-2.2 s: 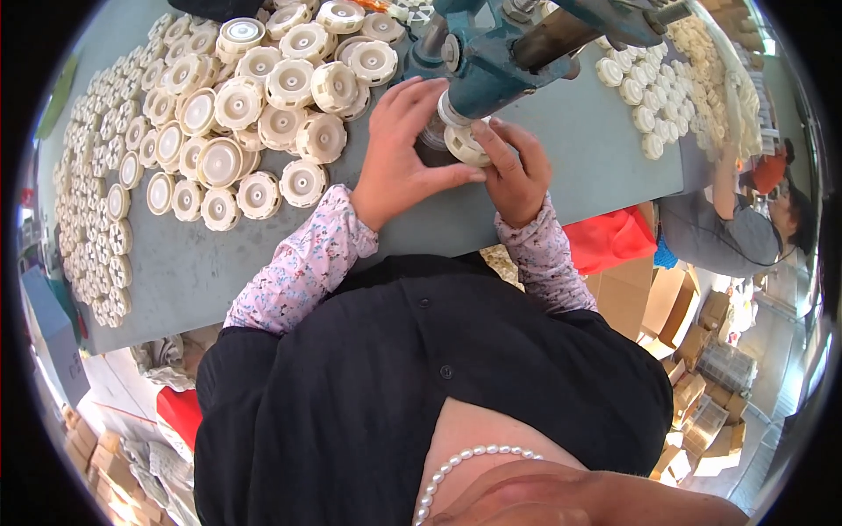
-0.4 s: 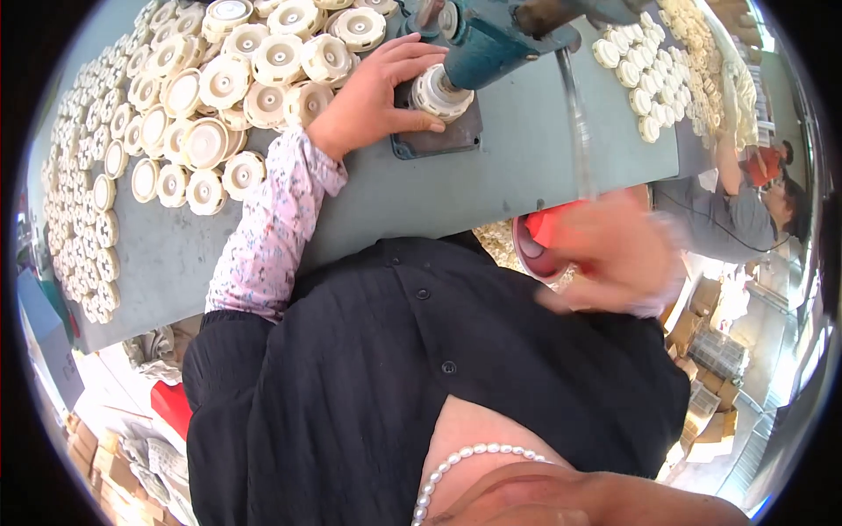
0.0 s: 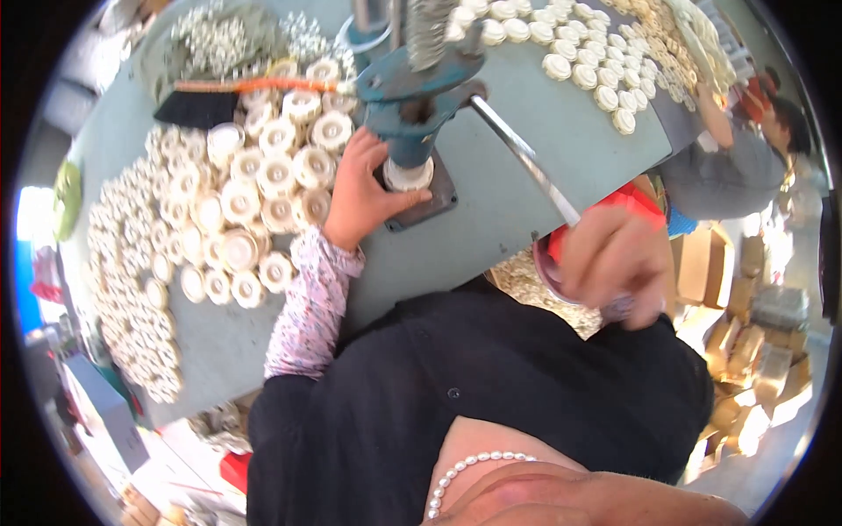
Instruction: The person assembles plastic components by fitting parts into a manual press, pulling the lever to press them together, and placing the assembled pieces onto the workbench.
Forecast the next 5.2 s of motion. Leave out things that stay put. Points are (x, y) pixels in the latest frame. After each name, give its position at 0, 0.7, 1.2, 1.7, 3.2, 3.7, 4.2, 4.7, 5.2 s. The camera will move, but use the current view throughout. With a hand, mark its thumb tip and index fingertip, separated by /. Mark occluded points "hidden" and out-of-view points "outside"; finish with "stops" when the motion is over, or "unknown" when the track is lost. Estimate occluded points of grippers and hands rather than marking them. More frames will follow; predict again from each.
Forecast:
metal press lever with red knob: (526, 158) (471, 3) (471, 3) hidden hidden hidden (392, 161) (484, 150) outside
round cream plastic cap: hidden (404, 20) (520, 123) (515, 125) (422, 178) (425, 171) (427, 173) (421, 162) (345, 136)
left hand: (420, 202)/(405, 149) (426, 228)/(378, 167) (442, 220)/(402, 155) (441, 208)/(386, 142) (446, 205)/(408, 146) (434, 200)/(412, 145) (434, 202)/(418, 146) (437, 189)/(410, 138) (362, 159)/(326, 118)
right hand: (606, 274)/(580, 269) (395, 26)/(402, 9) (499, 101)/(506, 82) (535, 138)/(540, 123) (451, 191)/(433, 181) unknown

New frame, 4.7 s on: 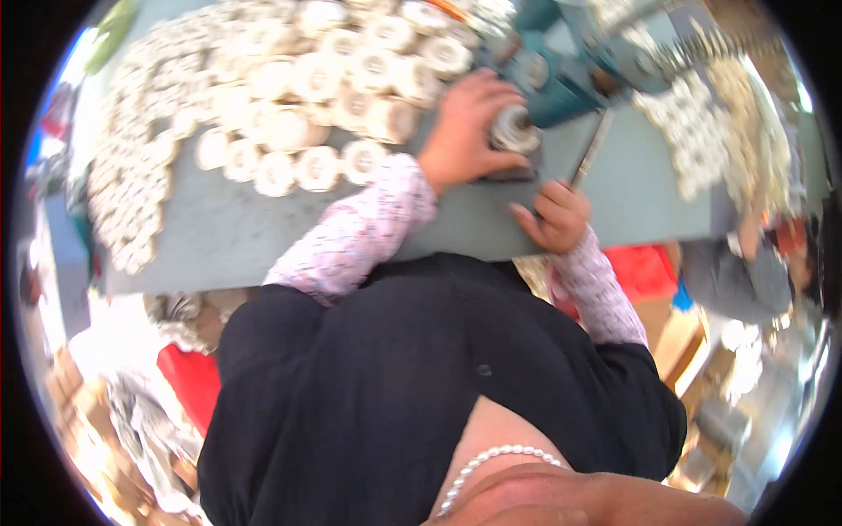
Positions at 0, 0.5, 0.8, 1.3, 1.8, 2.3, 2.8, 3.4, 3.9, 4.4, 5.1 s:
metal press lever with red knob: (589, 151) (681, 6) (681, 6) (681, 6) (681, 6) (681, 6) hidden hidden hidden (697, 124) (616, 173)
round cream plastic cap: (513, 130) (462, 68) (448, 61) stops
round cream plastic cap: hidden hidden hidden hidden (573, 131) (532, 131) (509, 133) (505, 134) (501, 128) (519, 125) (526, 122)
left hand: (518, 162)/(520, 104) (468, 99)/(457, 42) (461, 97)/(428, 37) (530, 176)/(509, 92) (529, 170)/(511, 95) (539, 174)/(525, 109) (524, 156)/(517, 101) (525, 161)/(515, 111) (526, 158)/(509, 107) (531, 165)/(510, 106) (530, 166)/(529, 110)
right hand: (516, 214)/(546, 220) (679, 97)/(675, 77) (580, 99)/(591, 90) (577, 108)/(584, 100) (573, 154)/(577, 134) (535, 158)/(546, 137) (539, 147)/(543, 115) (536, 146)/(535, 117) (548, 143)/(547, 117) (785, 151)/(744, 165) (564, 231)/(594, 247)

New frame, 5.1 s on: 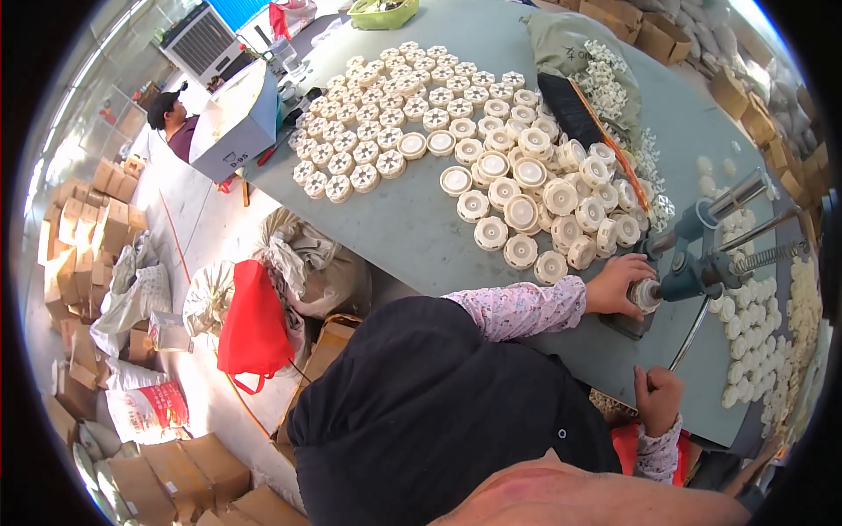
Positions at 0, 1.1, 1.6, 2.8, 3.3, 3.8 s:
metal press lever with red knob: (689, 335) hidden hidden hidden (692, 332) (757, 214)
round cream plastic cap: (643, 295) (582, 188) (566, 191) stops
round cream plastic cap: hidden (713, 291) (696, 308) (645, 282) (649, 293) (644, 271)
left hand: (636, 320)/(653, 282) (603, 218)/(614, 173) (633, 304)/(646, 265) (641, 304)/(650, 266) (644, 322)/(655, 268) (641, 293)/(650, 250)
right hand: (639, 370)/(652, 391) (733, 285)/(731, 280) (683, 314)/(707, 292) unknown

